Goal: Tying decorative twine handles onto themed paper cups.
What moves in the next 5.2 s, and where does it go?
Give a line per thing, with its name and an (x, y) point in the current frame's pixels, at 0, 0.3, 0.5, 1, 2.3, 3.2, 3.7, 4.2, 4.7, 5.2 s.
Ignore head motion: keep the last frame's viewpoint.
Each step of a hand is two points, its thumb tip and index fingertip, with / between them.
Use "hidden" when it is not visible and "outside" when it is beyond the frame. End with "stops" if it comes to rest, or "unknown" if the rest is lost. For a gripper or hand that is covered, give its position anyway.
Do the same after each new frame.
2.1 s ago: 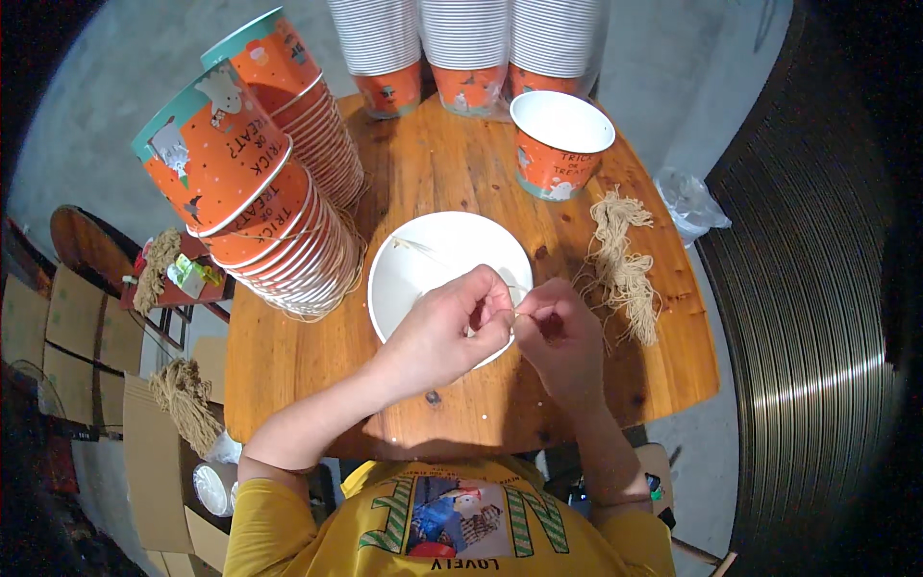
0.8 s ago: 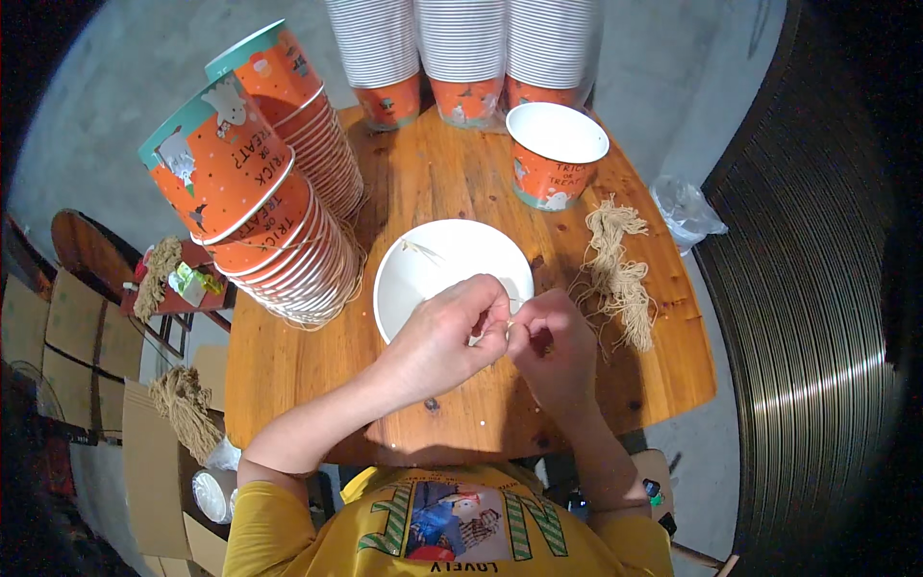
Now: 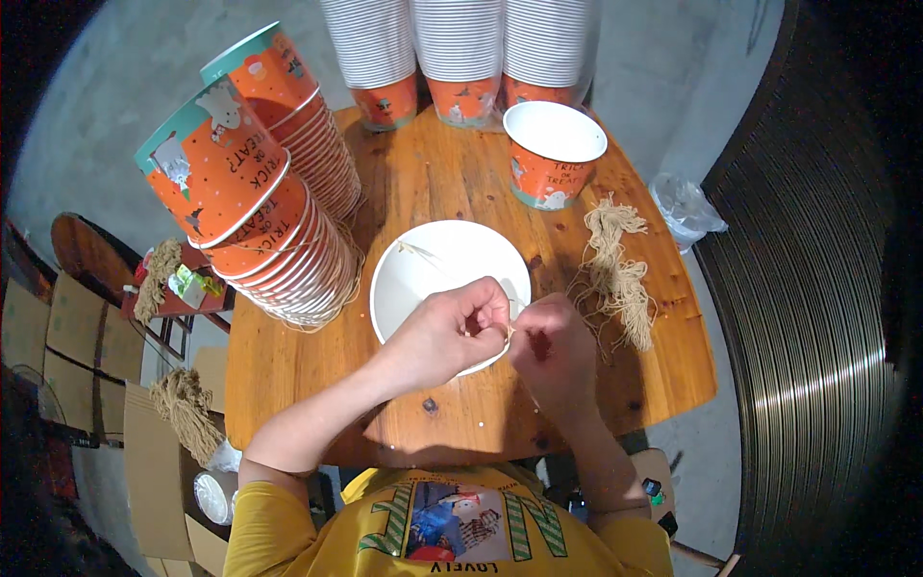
left hand: (499, 335)/(497, 329) (502, 331)/(500, 326) (502, 331)/(497, 325) (509, 330)/(501, 325) (511, 321)/(498, 322) (512, 319)/(504, 321) (513, 321)/(503, 321) (512, 335)/(506, 321) (497, 325)/(500, 321) (492, 328)/(501, 327)
right hand: (522, 328)/(524, 322) (515, 333)/(524, 325) (518, 330)/(525, 325) (522, 326)/(529, 318) (520, 333)/(534, 318) (531, 325)/(536, 314) (532, 322)/(536, 313) (537, 310)/(536, 301) (546, 312)/(541, 302) (529, 339)/(538, 328)

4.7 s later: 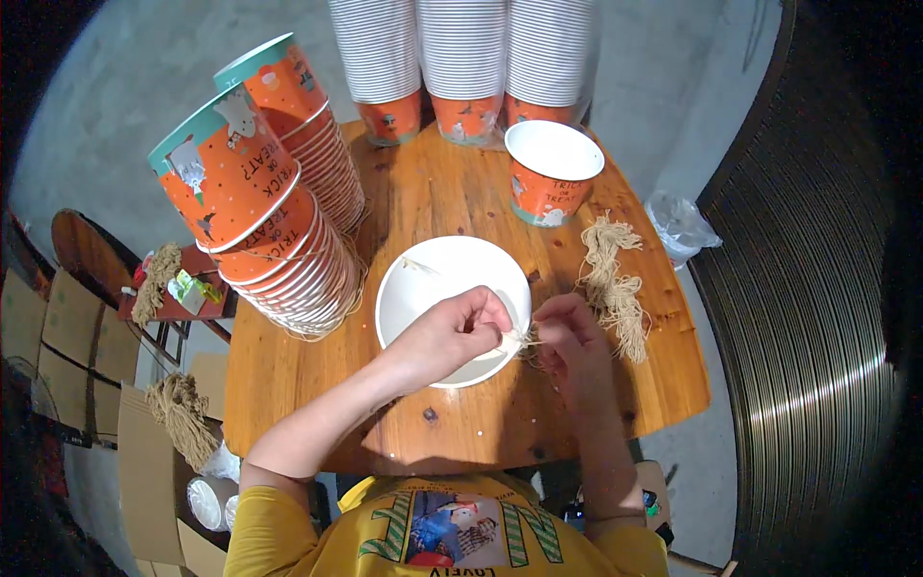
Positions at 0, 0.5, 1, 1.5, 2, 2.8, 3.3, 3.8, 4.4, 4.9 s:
right hand: (544, 324)/(539, 315) (527, 350)/(537, 340) (520, 351)/(530, 343) (526, 347)/(531, 342) (528, 342)/(529, 339) (530, 338)/(531, 342) (524, 337)/(523, 334) (517, 343)/(520, 341) (530, 333)/(533, 325) (529, 344)/(543, 333)

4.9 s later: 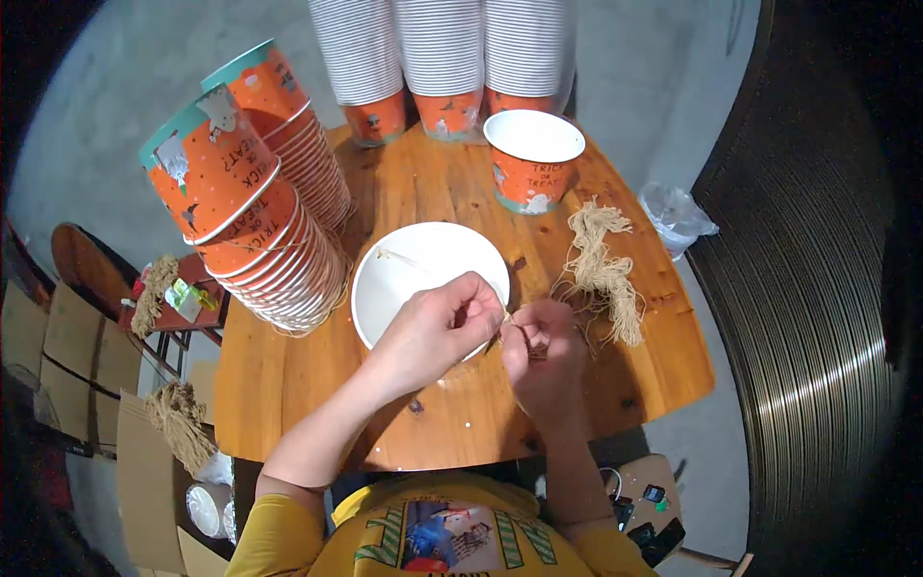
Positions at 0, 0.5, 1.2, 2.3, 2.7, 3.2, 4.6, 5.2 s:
left hand: (492, 319)/(481, 319) (490, 314)/(480, 315) (490, 308)/(482, 313) (489, 305)/(483, 310) (498, 328)/(500, 329) (507, 329)/(514, 337) (495, 320)/(501, 337) (493, 337)/(501, 319)
right hand: (511, 325)/(524, 312) (511, 317)/(512, 316) (510, 314)/(517, 303) (523, 293)/(524, 282) (506, 292)/(502, 284) (505, 291)/(498, 284) (506, 340)/(517, 340) (508, 354)/(514, 343)

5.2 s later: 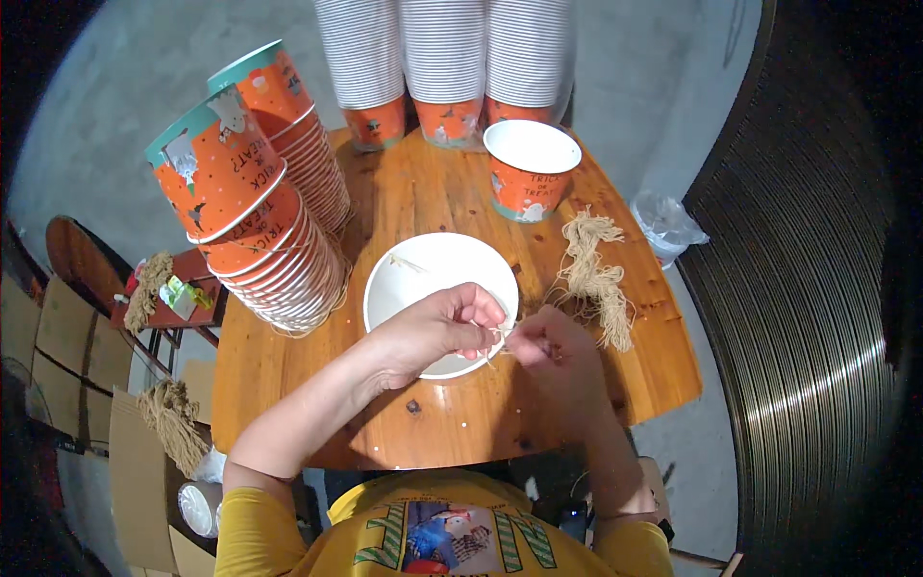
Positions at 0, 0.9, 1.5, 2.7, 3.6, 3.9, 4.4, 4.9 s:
thin beige twine strand: (499, 333) (495, 321) (494, 322) (494, 318) (497, 326) (499, 326) (495, 326) (495, 312)
left hand: (494, 341)/(501, 324) (493, 344)/(497, 315) (489, 346)/(500, 311) (484, 333)/(480, 326) (489, 338)/(495, 324) (492, 340)/(486, 337) (485, 333)/(484, 326) (475, 318)/(480, 314)
right hand: (507, 357)/(513, 347) (508, 332)/(518, 328) stops

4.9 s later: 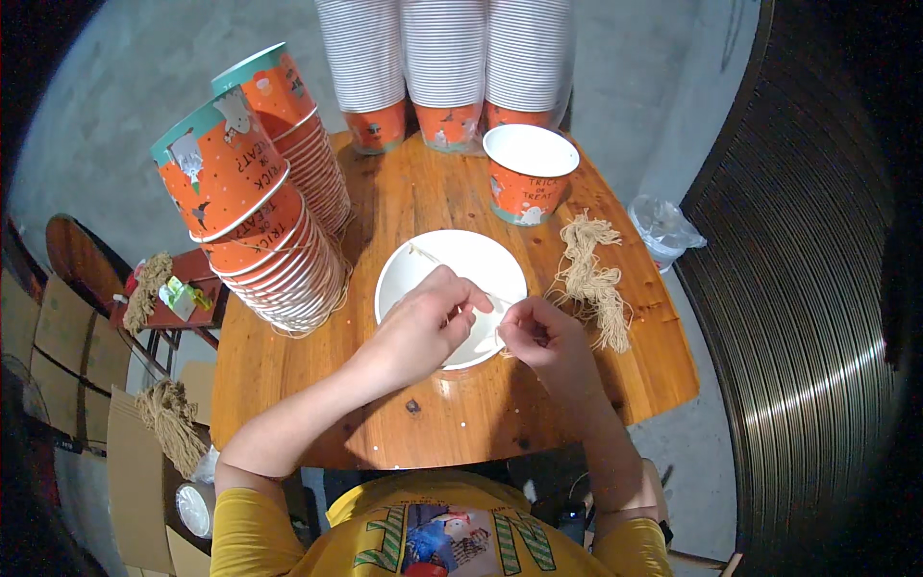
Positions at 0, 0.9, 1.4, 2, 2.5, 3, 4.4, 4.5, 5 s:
left hand: (473, 318)/(478, 314) (496, 340)/(503, 332) (492, 338)/(479, 335) (496, 340)/(496, 334) (497, 342)/(500, 338) (495, 332)/(484, 328) (497, 336)/(495, 307) (499, 335)/(496, 306) (499, 331)/(490, 295)

